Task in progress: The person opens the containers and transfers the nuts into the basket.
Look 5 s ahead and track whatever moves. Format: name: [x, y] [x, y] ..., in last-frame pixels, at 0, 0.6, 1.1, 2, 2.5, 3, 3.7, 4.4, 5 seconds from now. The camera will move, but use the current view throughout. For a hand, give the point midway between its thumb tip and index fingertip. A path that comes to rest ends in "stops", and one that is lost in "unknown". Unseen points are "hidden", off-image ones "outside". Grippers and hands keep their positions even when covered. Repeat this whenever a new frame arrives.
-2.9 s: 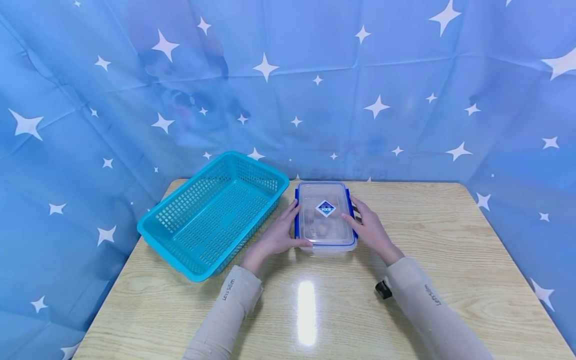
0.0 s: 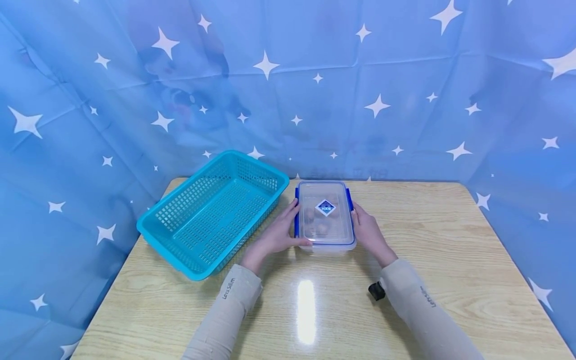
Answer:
right hand: [361, 206] [363, 206] [355, 209] [348, 224] stops

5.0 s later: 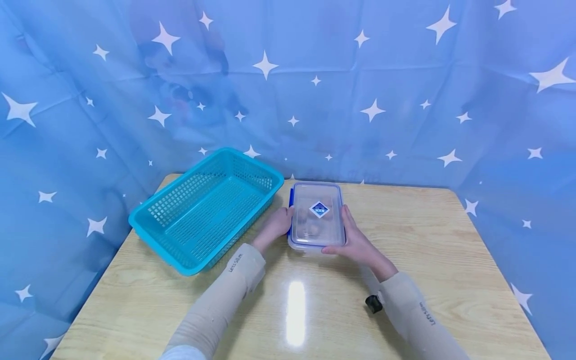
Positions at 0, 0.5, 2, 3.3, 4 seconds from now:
clear plastic lid with blue seal: [318, 214] [318, 214] [319, 215] [323, 210] [327, 203]

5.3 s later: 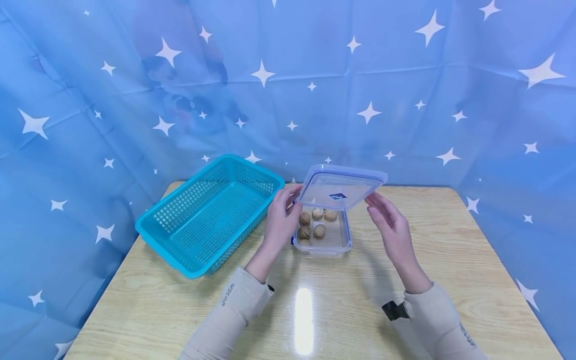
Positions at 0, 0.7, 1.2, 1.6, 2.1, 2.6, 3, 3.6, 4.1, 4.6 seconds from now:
clear plastic lid with blue seal: [340, 189] [350, 197] [357, 199] [369, 205] [383, 216] [390, 224] [391, 229] [392, 232] [390, 236] [387, 239]
left hand: [309, 193] [323, 196] [333, 202] [346, 212] [361, 224] [370, 232] [373, 238] [377, 241] [381, 247] [385, 255]
right hand: [379, 199] [394, 202] [403, 207] [416, 213] [432, 227] [439, 237] [438, 240] [439, 244] [437, 251] [428, 255]

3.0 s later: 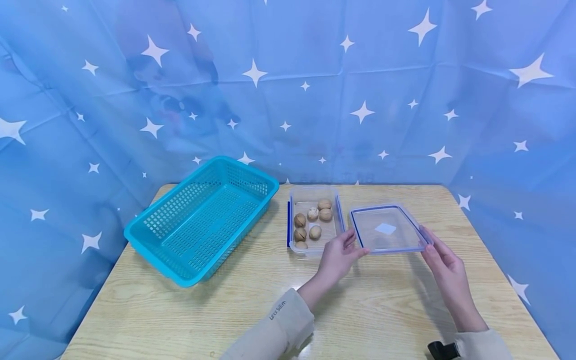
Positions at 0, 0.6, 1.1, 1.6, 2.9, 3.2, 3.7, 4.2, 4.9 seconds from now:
left hand: [369, 239] [373, 241] [378, 248] [381, 255] [357, 215] [339, 205] [321, 204] [321, 209] [330, 215]
right hand: [434, 240] [434, 243] [433, 250] [423, 254] [396, 224] [382, 220] [362, 223] [347, 232] [346, 234]

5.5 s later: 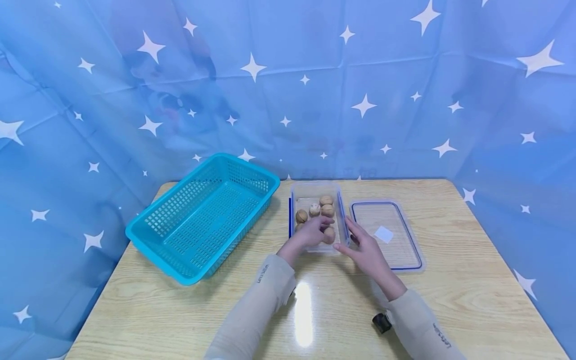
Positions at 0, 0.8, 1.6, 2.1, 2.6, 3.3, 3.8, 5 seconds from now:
light brown walnut: [328, 235] [335, 240] [336, 240] [335, 238] [336, 236] [335, 225] [330, 212] [286, 170]
left hand: [341, 231] [346, 241] [345, 241] [344, 239] [345, 235] [344, 223] [339, 210] [293, 168]

